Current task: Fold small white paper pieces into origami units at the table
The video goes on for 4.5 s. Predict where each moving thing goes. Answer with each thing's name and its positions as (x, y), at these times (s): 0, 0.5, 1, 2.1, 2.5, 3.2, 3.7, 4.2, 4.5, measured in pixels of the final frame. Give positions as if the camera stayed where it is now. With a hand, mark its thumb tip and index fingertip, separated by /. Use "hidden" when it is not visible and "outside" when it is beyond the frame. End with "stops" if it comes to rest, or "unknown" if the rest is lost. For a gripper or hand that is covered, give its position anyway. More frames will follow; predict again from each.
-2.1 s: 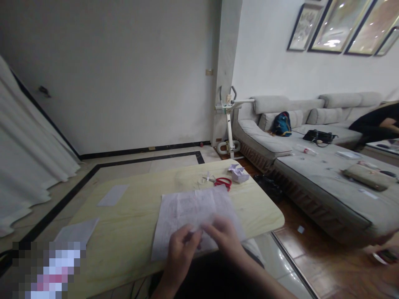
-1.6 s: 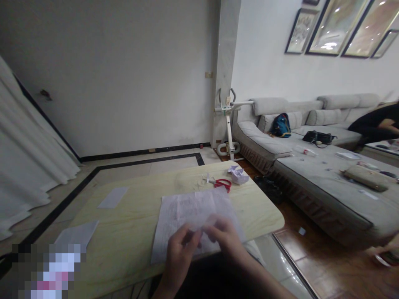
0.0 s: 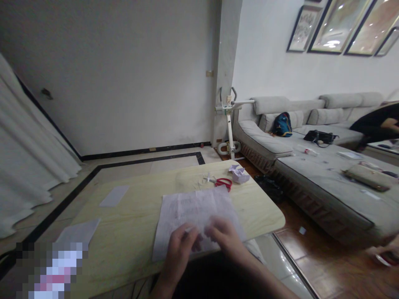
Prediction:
small folded white origami unit: (197, 229) (204, 223) (205, 223) (206, 223) (206, 226) (205, 229) (206, 232) (207, 236) (206, 238)
left hand: (198, 226)/(199, 232) (198, 224)/(205, 229) (203, 229)/(204, 224) (201, 230)/(204, 222) (196, 227)/(201, 227) (197, 234)/(203, 230) (199, 236)/(205, 234) (202, 243)/(207, 238) (201, 242)/(206, 239)
right hand: (204, 227)/(211, 235) (202, 229)/(203, 229) (205, 225)/(203, 224) (208, 224)/(206, 225) (206, 226)/(208, 226) (208, 230)/(208, 227) (208, 232)/(208, 228) (208, 235)/(207, 230) (209, 236)/(207, 230)

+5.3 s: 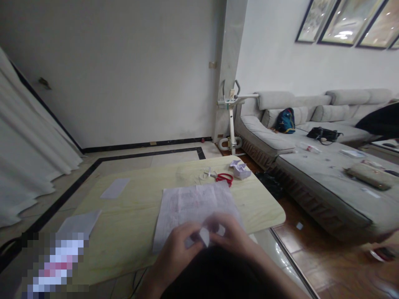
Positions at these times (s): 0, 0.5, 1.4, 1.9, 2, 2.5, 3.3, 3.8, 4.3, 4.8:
small folded white origami unit: (204, 236) (200, 233) (208, 234) (208, 228) (209, 219) (245, 174) (241, 169) (240, 171) (239, 173) (237, 174)
left hand: (203, 239)/(210, 234) (204, 233)/(208, 230) (215, 234)/(216, 234) (205, 223)/(211, 220) (202, 219)/(210, 218) (200, 219)/(202, 224) (198, 219)/(199, 225) (198, 222)/(198, 226) (197, 220)/(198, 226) (196, 219)/(198, 226)
right hand: (213, 235)/(206, 232) (208, 236)/(202, 231) (212, 236)/(205, 224) (208, 230)/(209, 222) (210, 223)/(211, 217) (245, 174)/(246, 175) (241, 168)/(242, 165) (241, 169)/(241, 168) (238, 172)/(239, 173) (236, 176)/(237, 177)

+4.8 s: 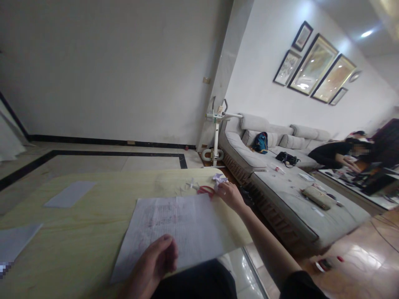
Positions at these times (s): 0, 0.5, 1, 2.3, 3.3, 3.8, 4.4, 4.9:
left hand: (172, 237)/(173, 245) (171, 240)/(172, 245) (172, 239)/(173, 245) (172, 239)/(172, 246) (92, 194)/(98, 194) (80, 195)/(81, 187) (78, 198)/(75, 189) (74, 199)/(73, 191)
right hand: (217, 189)/(218, 191) (218, 192)/(217, 192) (220, 193)/(219, 190) (219, 193)/(215, 183) (220, 213)/(214, 213) unknown

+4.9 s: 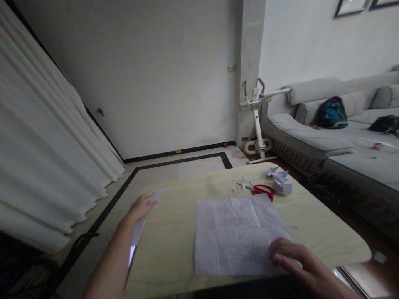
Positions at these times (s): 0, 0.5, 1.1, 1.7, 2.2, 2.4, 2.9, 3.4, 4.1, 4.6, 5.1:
small white rectangular paper: (155, 197) (155, 198) (148, 177) (215, 188) (207, 189) (207, 189) (231, 190) (246, 223) (251, 233) (254, 238) (249, 240)
left hand: (155, 202)/(153, 196) (154, 200)/(153, 194) (146, 180)/(148, 177) (217, 181)/(215, 175) (203, 195)/(199, 187) (202, 194)/(201, 186) (227, 202)/(220, 184) (231, 220)/(220, 214) (233, 225)/(227, 225) (235, 232)/(233, 247) (235, 233)/(235, 233)
right hand: (274, 255)/(275, 269) (269, 256)/(270, 270) (269, 243)/(270, 256) (226, 181)/(222, 174) (244, 186)/(240, 185) (246, 186)/(242, 186) (238, 200)/(235, 194) (252, 221)/(259, 232) (250, 233)/(255, 237) (256, 234)/(255, 235) (253, 236)/(258, 239)

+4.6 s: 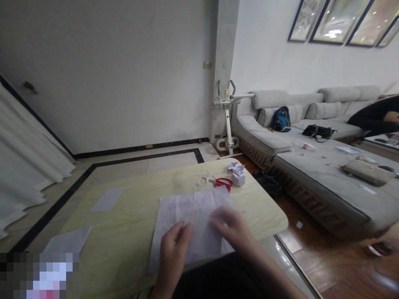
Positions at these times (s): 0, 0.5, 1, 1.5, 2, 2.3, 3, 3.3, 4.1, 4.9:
left hand: (193, 223)/(190, 237) (192, 224)/(193, 223) (191, 224)/(193, 217) (189, 228)/(191, 219) (189, 224)/(191, 217) (188, 225)/(191, 218) (192, 226)/(196, 220) (192, 226)/(195, 222) (187, 224)/(189, 220) (187, 228)/(191, 225)
right hand: (211, 222)/(210, 222) (208, 224)/(212, 226) (210, 235)/(199, 224) (205, 231)/(201, 224) (203, 224)/(201, 220) (203, 224)/(201, 218) (203, 227)/(200, 219) (204, 227)/(200, 220) (205, 232)/(202, 223) (206, 240)/(199, 227)

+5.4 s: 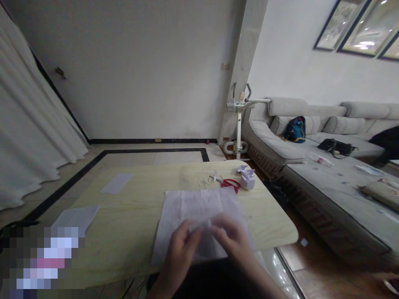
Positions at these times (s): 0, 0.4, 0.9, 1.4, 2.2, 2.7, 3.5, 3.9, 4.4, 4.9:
small white rectangular paper: (204, 233) (208, 248) (209, 250) (208, 252) (209, 253) (206, 254) (204, 250) (208, 245) (210, 237) (208, 245)
left hand: (201, 226)/(203, 227) (203, 229)/(201, 245) (206, 232)/(207, 246) (205, 234)/(206, 248) (205, 233)/(205, 250) (203, 233)/(196, 252) (202, 232)/(197, 250) (202, 230)/(203, 225) (200, 231)/(202, 219) (203, 230)/(203, 243)
right hand: (212, 227)/(209, 228) (212, 229)/(217, 241) (211, 232)/(219, 243) (211, 233)/(217, 243) (210, 234)/(219, 244) (209, 232)/(218, 245) (213, 233)/(215, 249) (215, 224)/(219, 244) (219, 219)/(220, 238) (216, 225)/(218, 243)

